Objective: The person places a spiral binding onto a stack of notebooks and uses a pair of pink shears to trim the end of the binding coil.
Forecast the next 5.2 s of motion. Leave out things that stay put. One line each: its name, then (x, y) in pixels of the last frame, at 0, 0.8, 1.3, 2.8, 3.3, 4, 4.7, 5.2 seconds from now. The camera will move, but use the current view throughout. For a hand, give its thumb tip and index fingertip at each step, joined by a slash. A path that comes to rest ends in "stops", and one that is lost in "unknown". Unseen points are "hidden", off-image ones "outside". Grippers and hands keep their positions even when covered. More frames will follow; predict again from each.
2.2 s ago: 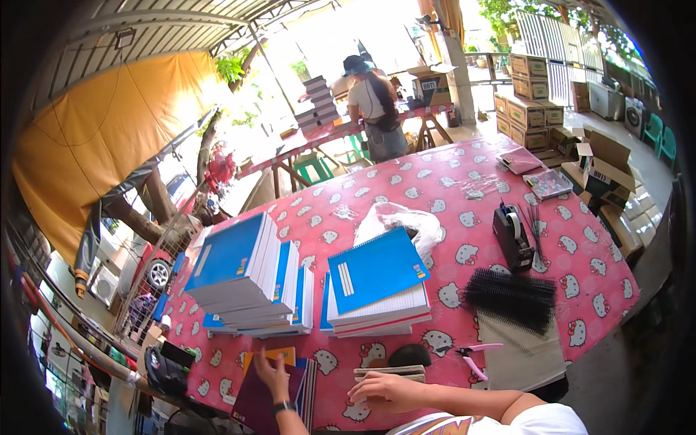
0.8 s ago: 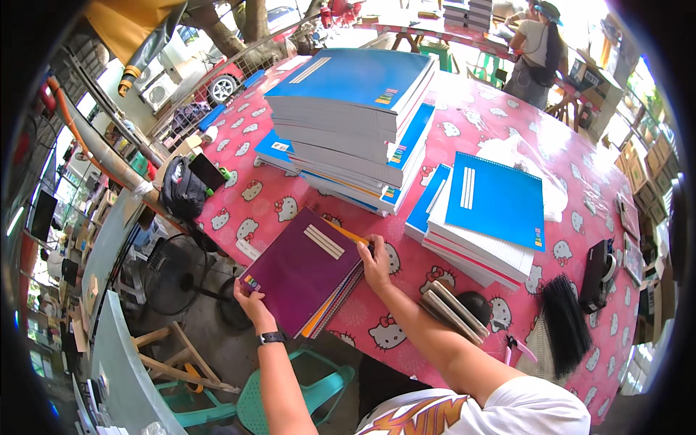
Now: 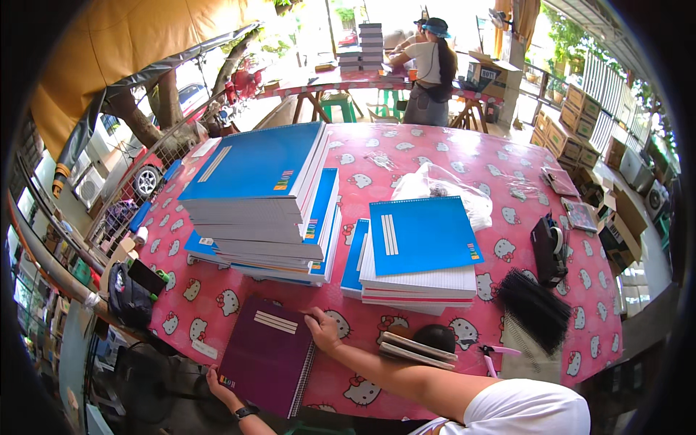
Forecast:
stack of spiral notebooks with purple cover: (268, 357) (255, 350) (256, 351) (258, 337) (256, 349) (265, 341) (249, 340) (243, 338)
pink-handled shears: (492, 356) (492, 356) (492, 356) (492, 356) (492, 356) (492, 356) (492, 356) (500, 344)
left hand: (208, 372)/(214, 366) (235, 394)/(235, 385) (277, 383)/(280, 374) (326, 332)/(333, 323) (300, 353)/(310, 344) (243, 389)/(250, 381) (222, 374)/(230, 371) (229, 376)/(237, 371)
right hand: (306, 317)/(304, 312) (288, 309)/(287, 304) (289, 307)/(288, 302) (638, 239)/(641, 213) (645, 337)/(651, 302) (535, 384)/(528, 354) (442, 374)/(448, 366) (492, 361)/(509, 334)

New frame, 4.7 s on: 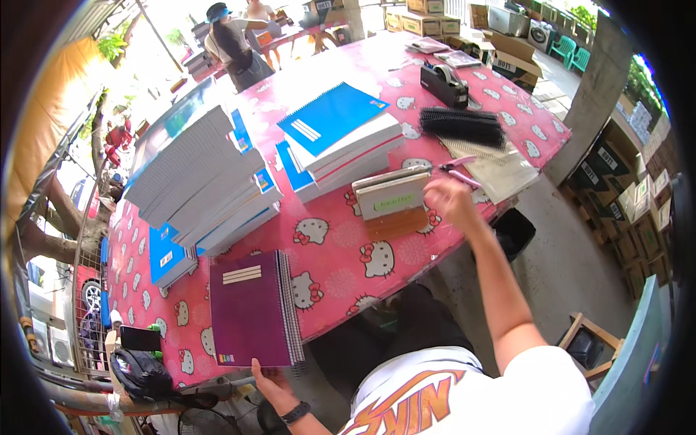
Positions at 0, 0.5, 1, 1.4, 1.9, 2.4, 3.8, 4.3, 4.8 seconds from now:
stack of spiral notebooks with purple cover: (253, 310) (248, 310) (274, 296) (280, 287) (270, 294) stops
pink-handled shears: (457, 170) (459, 166) (467, 172) (380, 264) (362, 296) (349, 334) (338, 345) (341, 343) (345, 369)
left hand: (255, 361)/(260, 354) (261, 355)/(265, 348) (278, 343)/(280, 338) (279, 342)/(286, 334) (268, 351)/(279, 340) (320, 350)/(310, 362) (316, 359)/(312, 362) stops
right hand: (428, 198)/(428, 190) (464, 183)/(461, 156) (479, 172)/(452, 170) (380, 291)/(367, 268) (361, 321)/(350, 306) (363, 337)/(353, 321) (351, 344)/(351, 335) (350, 345)/(349, 329) (345, 370)/(340, 385)

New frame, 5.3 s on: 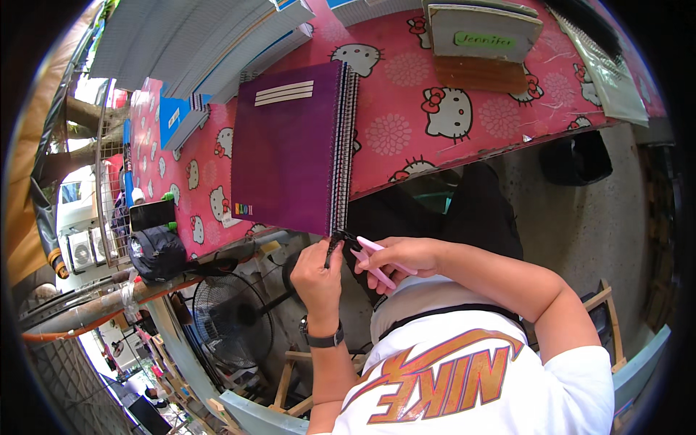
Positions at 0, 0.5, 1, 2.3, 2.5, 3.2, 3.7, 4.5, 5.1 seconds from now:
pink-handled shears: (370, 256) (368, 255) (372, 258) (373, 257) (373, 256) (379, 257) (374, 254) (410, 178) (433, 110)
black binding coil trimmings: (331, 251) (329, 252) (329, 251) (331, 252) (330, 252) (330, 252) (333, 249) (346, 249) (471, 159)
left hand: (339, 246)/(330, 239) (337, 245)/(328, 239) (339, 242)/(328, 240) (344, 242)/(333, 237) (342, 243)/(332, 235) (343, 242)/(336, 236) (346, 241)/(338, 233) (358, 246)/(349, 238) (459, 193)/(433, 144)
right hand: (361, 263)/(363, 272) (355, 261)/(371, 275) (360, 256)/(363, 277) (362, 259)/(369, 277) (360, 257)/(368, 276) (366, 256)/(370, 276) (359, 250)/(365, 275) (410, 202)/(417, 182) (482, 127)/(472, 135)

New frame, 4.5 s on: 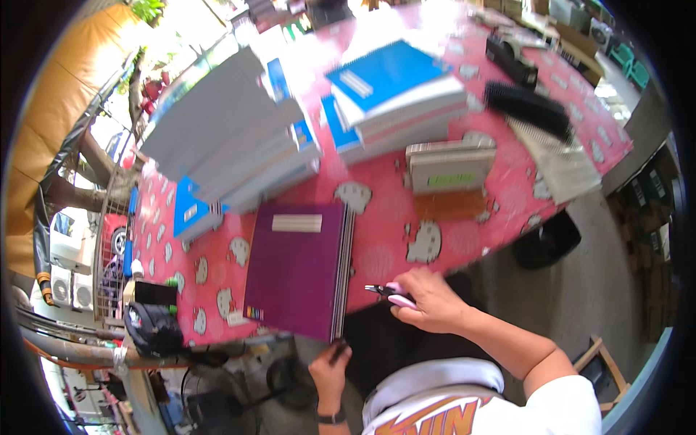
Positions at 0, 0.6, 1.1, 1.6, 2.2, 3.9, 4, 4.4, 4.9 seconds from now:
pink-handled shears: (393, 294) (412, 237) (412, 237) (412, 237) (412, 237) (362, 334) stops
black binding coil trimmings: (338, 351) (441, 275) (489, 224) hidden hidden hidden hidden hidden hidden
left hand: (349, 349)/(340, 343) (432, 304)/(410, 269) (338, 337)/(330, 330) (278, 332)/(272, 327) (266, 321)/(261, 317) (302, 322)/(314, 312) stops
right hand: (393, 313)/(398, 296) (450, 248)/(441, 256) (498, 198)/(483, 195) outside (369, 69)/(381, 58) (375, 344)/(357, 325) stops

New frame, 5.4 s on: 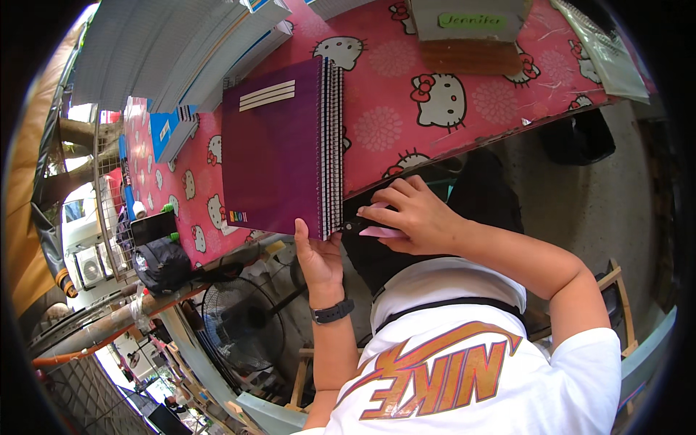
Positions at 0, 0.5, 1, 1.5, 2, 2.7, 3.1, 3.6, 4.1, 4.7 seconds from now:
pink-handled shears: (372, 223) (375, 227) (374, 227) (379, 221) (379, 223) (388, 220) (418, 210) (444, 191) (564, 47) (558, 50)
left hand: (294, 221)/(309, 209) (294, 223)/(309, 209) (295, 222)/(309, 208) (296, 222)/(311, 206) (296, 222)/(311, 206) (297, 225)/(314, 205) (338, 230)/(328, 219) (345, 230)/(333, 218) (312, 235)/(308, 223) (242, 133)/(237, 127)
right hand: (389, 240)/(365, 212) (391, 246)/(372, 214) (391, 245)/(374, 219) (397, 234)/(373, 211) (395, 238)/(372, 209) (396, 235)/(382, 209) (427, 229)/(413, 200) (450, 219)/(437, 181) (556, 58)/(568, 38) (341, 125)/(347, 92)

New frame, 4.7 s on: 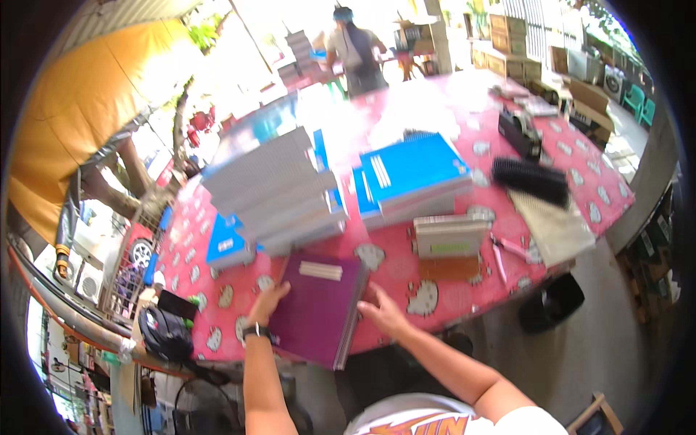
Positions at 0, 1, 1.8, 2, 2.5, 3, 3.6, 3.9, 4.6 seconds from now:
stack of spiral notebooks with purple cover: (315, 308) (307, 288) (311, 292) (302, 294) (307, 292) (302, 296) (329, 306) stops
left hand: (288, 285)/(282, 279) (284, 317)/(264, 298) (286, 317)/(262, 301) (287, 316)/(267, 300) (288, 315)/(271, 296) (270, 335)/(266, 326) (354, 338)/(369, 334) (270, 315)/(272, 306) (282, 307)/(284, 303)
right hand: (358, 305)/(366, 284) (344, 288)/(342, 247) (308, 286)/(341, 141) (329, 300)/(301, 223) (346, 295)/(311, 238) (287, 262)/(296, 245) (299, 318)/(289, 293) (394, 287)/(401, 270) (352, 318)/(375, 293)

